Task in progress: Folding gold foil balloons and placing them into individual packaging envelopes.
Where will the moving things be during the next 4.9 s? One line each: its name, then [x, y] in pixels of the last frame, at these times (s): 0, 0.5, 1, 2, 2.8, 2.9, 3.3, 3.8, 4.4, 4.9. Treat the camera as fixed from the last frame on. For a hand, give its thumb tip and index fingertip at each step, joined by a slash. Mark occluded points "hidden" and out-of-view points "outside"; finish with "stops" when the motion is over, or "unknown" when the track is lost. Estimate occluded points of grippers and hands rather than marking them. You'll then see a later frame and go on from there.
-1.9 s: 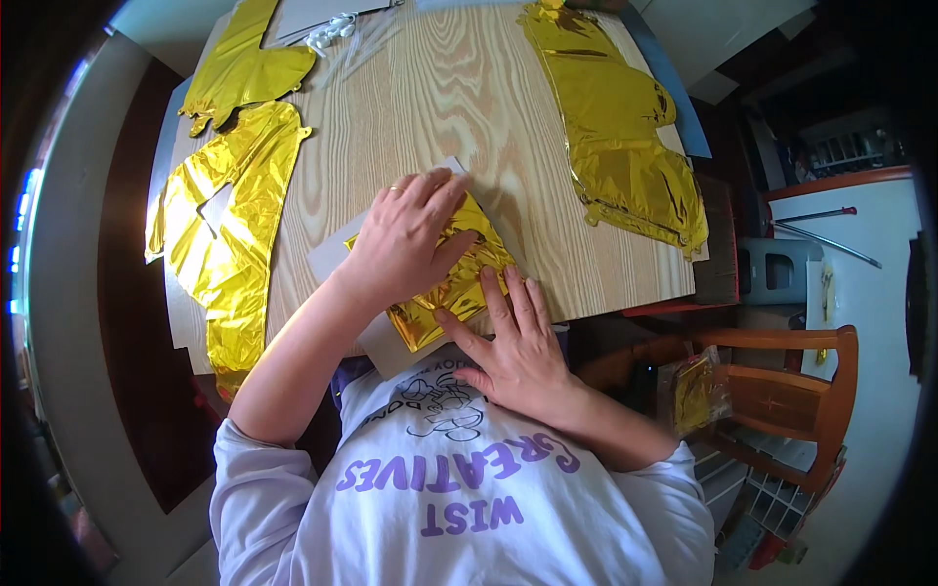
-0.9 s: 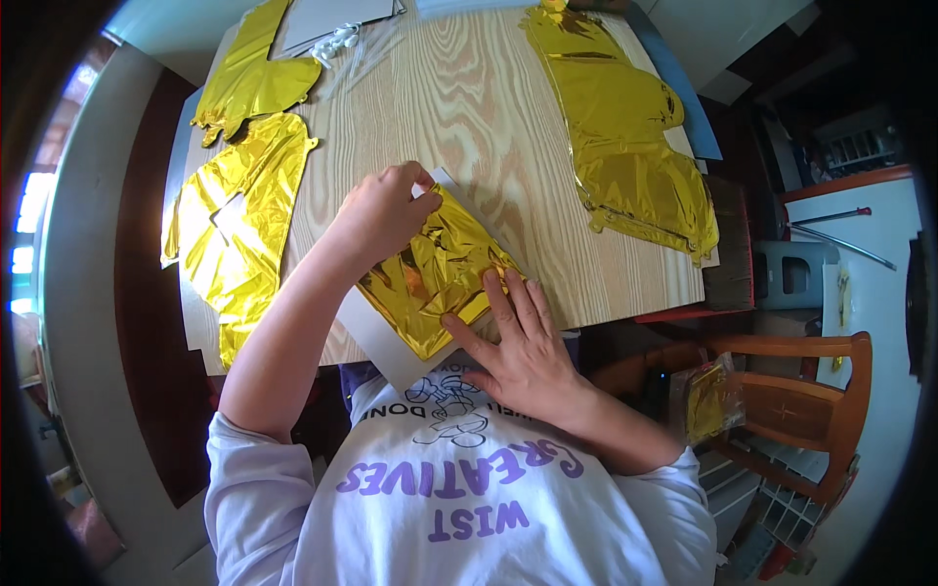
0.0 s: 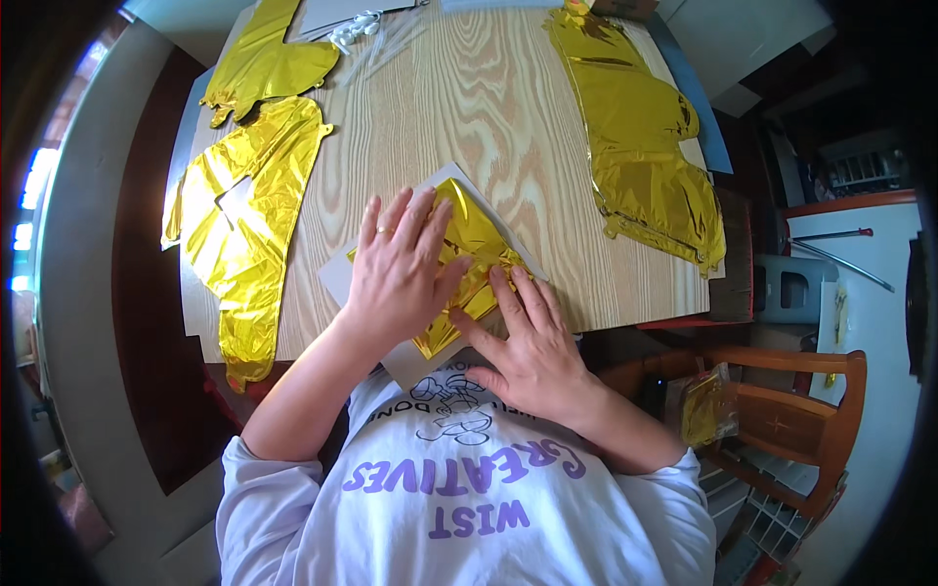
folded gold foil balloon: [444, 268] [432, 273] [428, 276] [426, 279] [425, 276] [426, 283] [454, 260] [469, 263] [471, 259] [474, 256]
grey cardboard backing card: [435, 272] [425, 272] [427, 276] [433, 281] [431, 278] [433, 282] [458, 257] [472, 262] [459, 260] [465, 260]
left hand: [462, 259]/[443, 201] [470, 290]/[441, 208] [439, 324]/[388, 233] [403, 328]/[335, 247] [404, 333]/[349, 243] [405, 333]/[352, 235] [462, 291]/[410, 199] unknown
right hand: [471, 369]/[455, 309] [430, 267]/[431, 193] [429, 281]/[427, 200] [439, 269]/[428, 203] [435, 253]/[432, 191] [434, 262]/[425, 203] [465, 249]/[472, 187] [472, 260]/[503, 193] [495, 166]/[482, 128] [496, 3]/[507, 10]

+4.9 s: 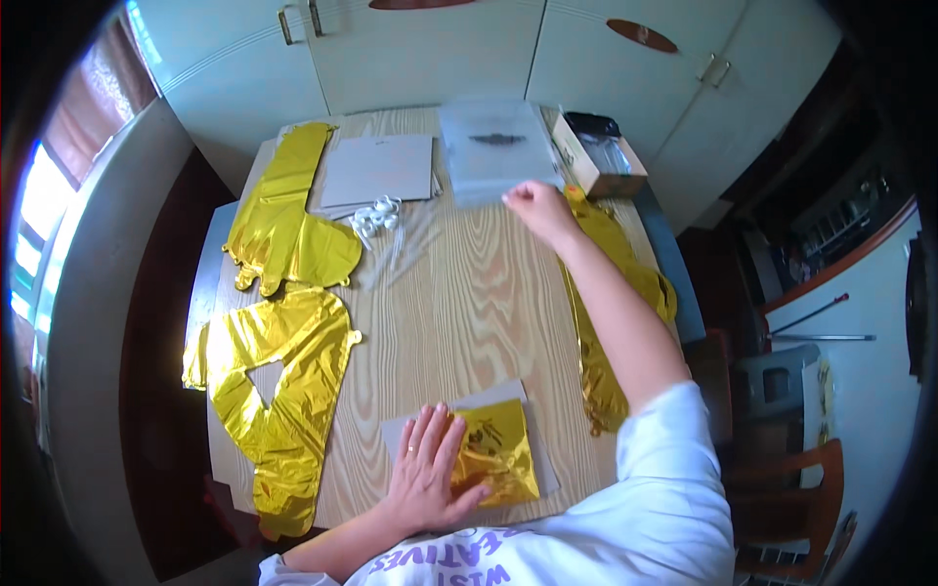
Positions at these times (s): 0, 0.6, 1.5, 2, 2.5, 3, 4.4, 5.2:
folded gold foil balloon: [481, 456] [482, 450] [485, 458] [485, 458] [481, 484] [489, 494] [515, 492] [505, 486]
grey cardboard backing card: [472, 454] [468, 450] [476, 455] [476, 455] [472, 478] [480, 482] [508, 482] [505, 470]
clear plastic bag with warning text: [495, 151] [486, 155] [428, 236] [430, 339] [428, 342] [446, 385] [439, 460] [448, 460]
left hand: [487, 489]/[454, 421] [484, 486]/[463, 431] [446, 403]/[420, 346] [427, 352]/[428, 317] [410, 341]/[409, 330] [424, 392]/[419, 391] [432, 461]/[436, 454] [431, 476]/[453, 458]
right hand: [498, 200]/[507, 204] [495, 167]/[522, 161] [459, 221]/[473, 230] [447, 347]/[458, 343] [488, 468]/[503, 435] [500, 556]/[496, 526] [527, 527]/[526, 500] [507, 522]/[506, 508]

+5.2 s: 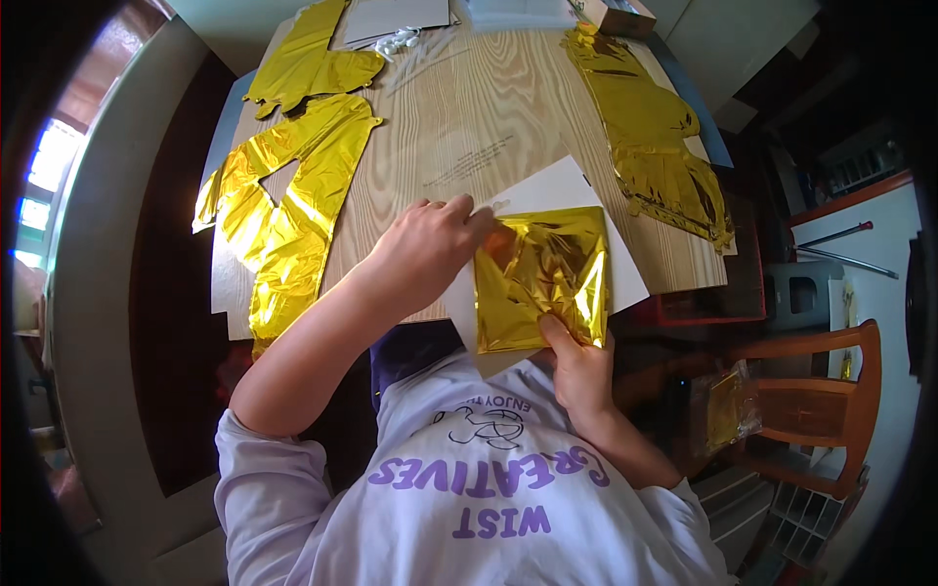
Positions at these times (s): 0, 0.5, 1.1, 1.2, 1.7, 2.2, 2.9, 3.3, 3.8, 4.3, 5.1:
folded gold foil balloon: [541, 278] [495, 285] [474, 343] [485, 356] [518, 351] [505, 323] [490, 350] [497, 339] [496, 289] [500, 289] [480, 293]
grey cardboard backing card: [539, 267] [490, 276] [482, 340] [490, 352] [516, 346] [511, 319] [493, 345] [497, 335] [498, 288] [499, 287] [480, 291]
clear plastic bag with warning text: [476, 183] [429, 210] [459, 273] [475, 289] [513, 312] [508, 290] [489, 337] [495, 330] [496, 282] [498, 285] [481, 285]
left hand: [456, 244]/[481, 221] [354, 251]/[310, 218] [418, 333]/[433, 303] [430, 342]/[448, 313] [439, 403]/[454, 362] [410, 372]/[433, 330] [405, 382]/[424, 362] [446, 403]/[401, 303] [454, 375]/[423, 292] [462, 373]/[430, 297] [514, 273]/[477, 190]
right hand: [547, 315]/[544, 301] [522, 322]/[520, 291] [612, 358]/[567, 324] [653, 329]/[597, 296] [600, 366]/[581, 357] [585, 366]/[616, 390] [572, 347]/[549, 339] [576, 336]/[554, 330] [567, 356]/[565, 299] [570, 349]/[562, 341] [546, 353]/[538, 346]

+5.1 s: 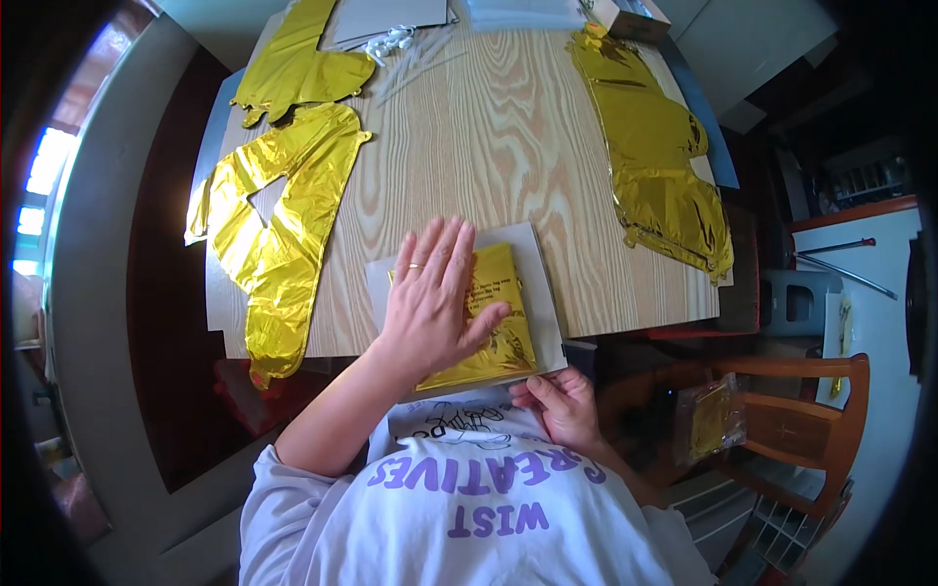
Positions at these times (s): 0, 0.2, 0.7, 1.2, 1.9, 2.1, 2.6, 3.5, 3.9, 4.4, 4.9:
folded gold foil balloon: [469, 318] [463, 316] [467, 307] [488, 282] [460, 265] [462, 263] [467, 260] [465, 257] [465, 254] [464, 252] [461, 260]
grey cardboard backing card: [469, 312] [466, 310] [470, 300] [490, 275] [460, 261] [459, 258] [466, 257] [465, 253] [467, 253] [464, 250] [465, 258]
clear plastic bag with warning text: [469, 315] [466, 313] [470, 304] [490, 280] [460, 264] [459, 261] [467, 260] [465, 256] [467, 256] [464, 253] [465, 260]
clear plastic straw: hidden hidden hidden hidden hidden hidden hidden [534, 331] [525, 315] [519, 312] hidden
left hand: [502, 307]/[467, 221] [485, 304]/[458, 222] [429, 383]/[415, 319] [428, 350]/[415, 305] [486, 332]/[500, 267] [485, 327]/[491, 262] [506, 335]/[512, 280] [487, 326]/[487, 313] [487, 321]/[489, 309] [490, 324]/[489, 313] [516, 343]/[529, 327]
right hand: [531, 379]/[523, 371] [529, 377]/[521, 368] [538, 367]/[532, 362] [548, 348]/[545, 345] [553, 326]/[554, 291] [550, 330]/[551, 295] [527, 197]/[528, 185] [574, 335]/[578, 326] [557, 315]/[561, 306] [553, 307]/[551, 283] [567, 339]/[570, 321]

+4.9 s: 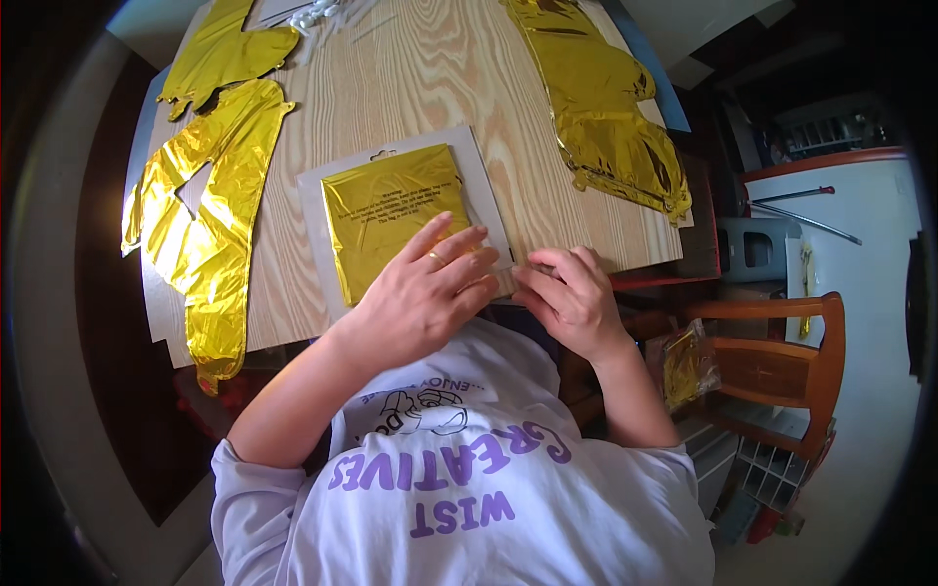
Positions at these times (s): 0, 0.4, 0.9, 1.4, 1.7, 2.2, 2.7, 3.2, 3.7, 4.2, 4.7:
folded gold foil balloon: [399, 223] [403, 226] [400, 223] [401, 229] [398, 229] [396, 231] [396, 231] [396, 231] [396, 231] [396, 231] [416, 245]
grey cardboard backing card: [403, 220] [407, 223] [404, 220] [403, 226] [399, 227] [396, 230] [396, 230] [396, 230] [396, 230] [396, 230] [417, 240]
clear plastic bag with warning text: [403, 223] [407, 226] [404, 223] [403, 229] [399, 230] [396, 233] [396, 233] [396, 233] [396, 233] [396, 233] [418, 243]
left hand: [468, 305]/[480, 286] [459, 306]/[496, 286] [457, 304]/[493, 282] [462, 323]/[488, 303] [374, 356]/[377, 347] [262, 345]/[267, 337] [238, 348]/[241, 346] [248, 346]/[241, 350] [271, 375]/[259, 374] [319, 392]/[286, 369] [379, 325]/[373, 315]
right hand: [524, 295]/[525, 275] [525, 298]/[526, 293] [524, 304]/[529, 293] [502, 336]/[514, 329] [487, 298]/[497, 291] [492, 296]/[499, 290] [498, 289]/[498, 283] [507, 288]/[507, 281] [492, 308]/[494, 293] [502, 314]/[478, 275] [503, 296]/[508, 293]

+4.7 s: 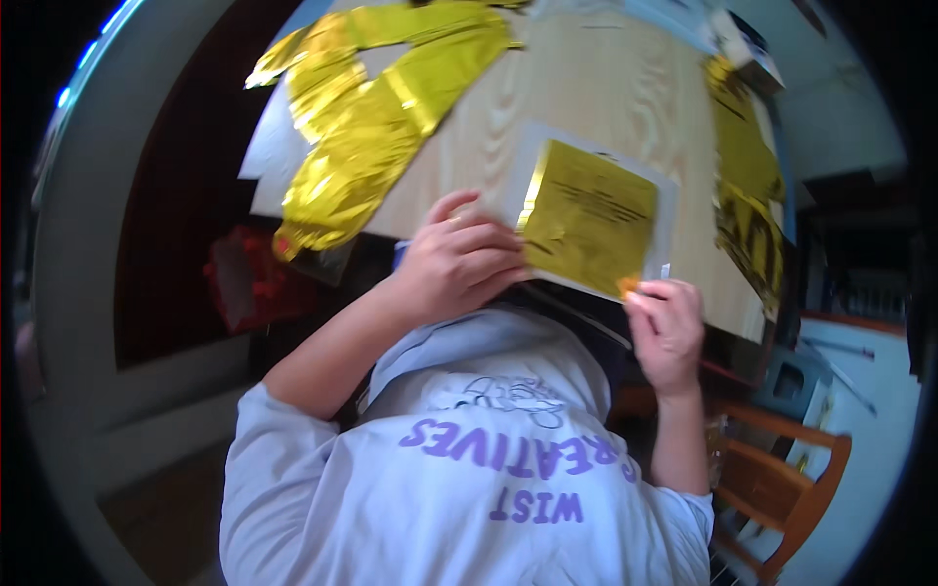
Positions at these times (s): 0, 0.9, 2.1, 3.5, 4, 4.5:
folded gold foil balloon: [589, 220] [625, 203] [772, 370] hidden hidden hidden
grey cardboard backing card: [589, 217] [623, 201] [771, 371] hidden hidden hidden
clear plastic bag with warning text: [589, 220] [624, 204] [772, 370] hidden hidden hidden
gold foil number 4 balloon: [384, 105] [384, 105] hidden [377, 103] [384, 88] [351, 60]
left hand: [520, 275]/[522, 262] [597, 262]/[612, 206] [746, 299]/[766, 295] [327, 175]/[320, 169] [347, 146]/[335, 126] [248, 73]/[246, 83]
right hand: [634, 303]/[642, 302] [659, 282]/[688, 264] [787, 391]/[788, 386] [410, 170]/[414, 162] [378, 154]/[375, 111] [385, 167]/[394, 113]

